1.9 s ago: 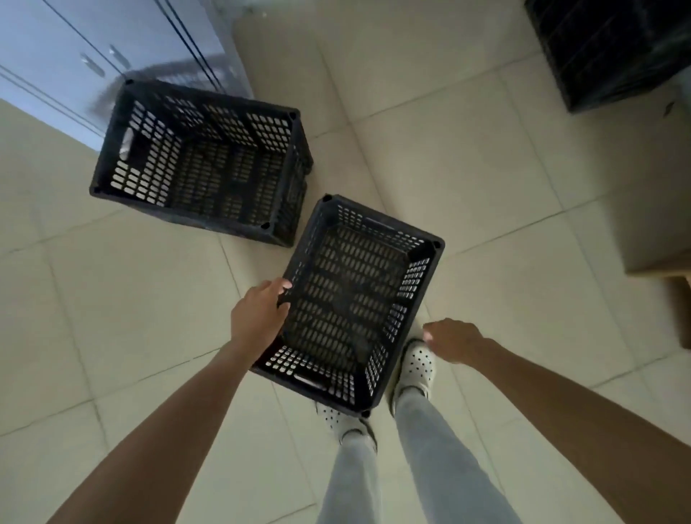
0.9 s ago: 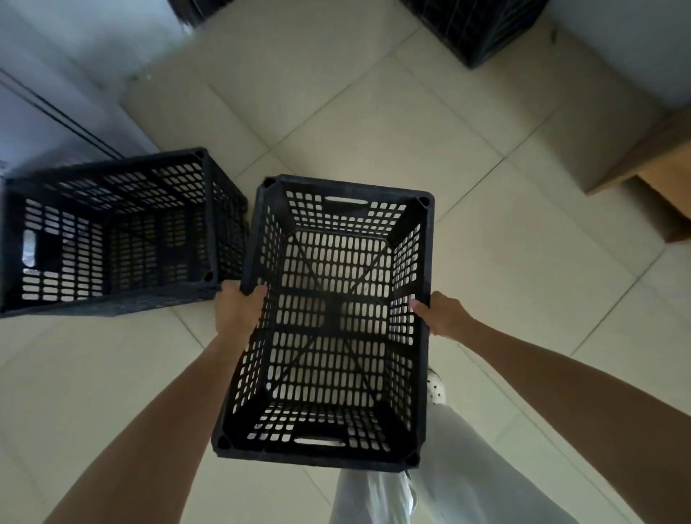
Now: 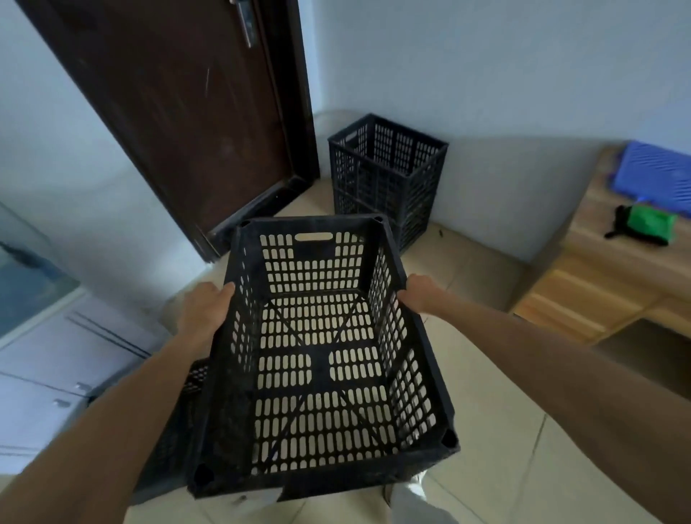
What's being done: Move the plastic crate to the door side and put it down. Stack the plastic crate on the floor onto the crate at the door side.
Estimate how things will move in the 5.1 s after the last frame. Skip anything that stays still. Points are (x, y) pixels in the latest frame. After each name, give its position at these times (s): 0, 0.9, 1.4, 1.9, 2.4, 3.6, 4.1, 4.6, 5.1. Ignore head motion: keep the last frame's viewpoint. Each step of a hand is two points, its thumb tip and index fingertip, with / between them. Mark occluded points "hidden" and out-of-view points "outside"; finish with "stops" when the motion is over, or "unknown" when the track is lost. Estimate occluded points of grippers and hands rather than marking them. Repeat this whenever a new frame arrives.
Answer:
black plastic crate with white label: (320, 357) (357, 154) (375, 126) (389, 108) (388, 112) (398, 99) (399, 96) (401, 99) (398, 104)
left hand: (231, 281)/(226, 302) (301, 97)/(294, 106) (332, 85)/(326, 86) (345, 79)/(341, 84) (340, 94)/(333, 102) (404, 89)/(391, 82) (430, 92)/(422, 100) (427, 82)/(414, 84) (364, 85)/(357, 80)
right hand: (400, 290)/(409, 291) (412, 104)/(419, 111) (419, 89)/(427, 95) (420, 65)/(424, 67) (414, 58)/(415, 61) (420, 70)/(413, 61) (432, 82)/(424, 90) (429, 89)/(428, 96) (394, 85)/(392, 89)

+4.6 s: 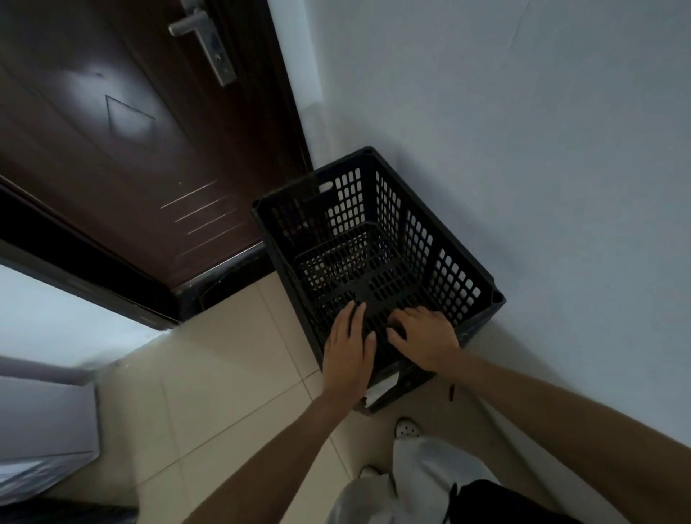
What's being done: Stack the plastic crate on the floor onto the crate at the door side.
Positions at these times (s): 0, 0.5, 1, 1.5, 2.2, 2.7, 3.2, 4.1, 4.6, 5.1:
left hand: (372, 332)/(361, 306) (274, 274)/(272, 254) (260, 219)/(264, 196) (286, 216)/(293, 187) (290, 213)/(303, 186) (333, 179)/(351, 149) (348, 174)/(372, 147) (347, 196)/(372, 191) (313, 342)/(316, 349) outside
right hand: (389, 327)/(393, 322) (320, 299)/(326, 290) (270, 260)/(294, 243) (271, 257)/(292, 248) (314, 215)/(325, 208) (385, 183)/(401, 164) (381, 195)/(403, 169) (358, 238)/(386, 231) (277, 372)/(286, 377) outside

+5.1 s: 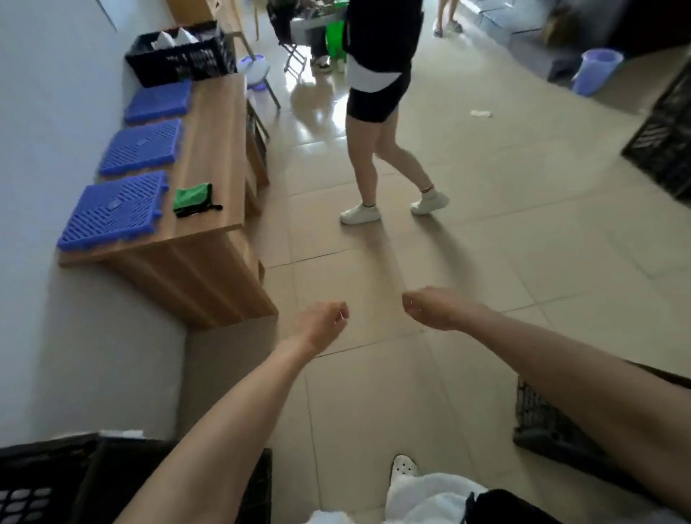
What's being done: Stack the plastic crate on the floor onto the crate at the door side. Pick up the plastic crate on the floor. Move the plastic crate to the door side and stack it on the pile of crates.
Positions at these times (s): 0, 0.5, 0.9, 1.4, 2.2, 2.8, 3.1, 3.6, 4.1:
black plastic crate: (594, 432) (594, 432) (594, 432) (594, 432) (599, 436) (590, 434) (605, 413) (653, 393) (660, 394)
left hand: (344, 317)/(347, 316) (534, 302)/(535, 306) (607, 274)/(608, 279) outside (653, 381)/(665, 370) (655, 378)/(654, 367) outside outside outside
right hand: (409, 306)/(408, 309) (642, 350)/(638, 348) outside outside (676, 469)/(669, 482) (667, 477)/(669, 495) outside outside outside

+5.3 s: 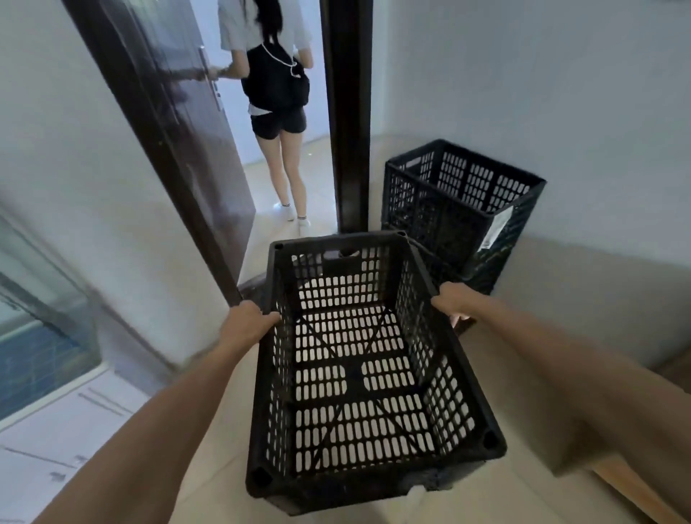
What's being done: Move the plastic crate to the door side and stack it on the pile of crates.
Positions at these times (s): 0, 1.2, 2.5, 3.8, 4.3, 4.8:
black plastic crate: (358, 373) (459, 154) (474, 151) (489, 143) (488, 144) (485, 154)
left hand: (278, 316)/(265, 332) (414, 67)/(396, 81) (444, 85)/(442, 96) (506, 86)/(496, 112) (516, 91)/(507, 118) (505, 95)/(503, 100)
right hand: (437, 299)/(445, 313) (556, 75)/(566, 79) (525, 68)/(539, 64) (535, 98)/(534, 117) (548, 88)/(546, 115) (535, 100)/(523, 108)

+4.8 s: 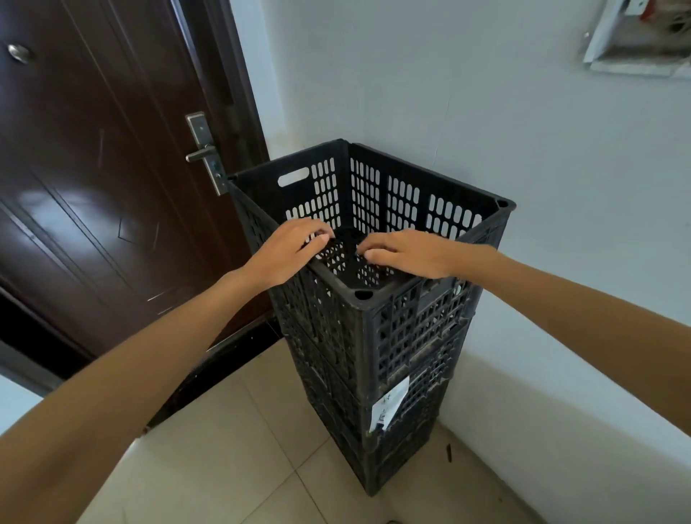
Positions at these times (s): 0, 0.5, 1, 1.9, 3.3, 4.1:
left hand: (326, 234)/(333, 235) (271, 203)/(279, 194) (271, 202)/(284, 184) (295, 161)/(298, 133) (386, 176)/(413, 145) (374, 178)/(397, 146)
right hand: (365, 252)/(359, 253) (277, 264)/(280, 214) (273, 238)/(275, 197) (308, 160)/(310, 125) (406, 178)/(423, 161) (407, 186)/(413, 148)

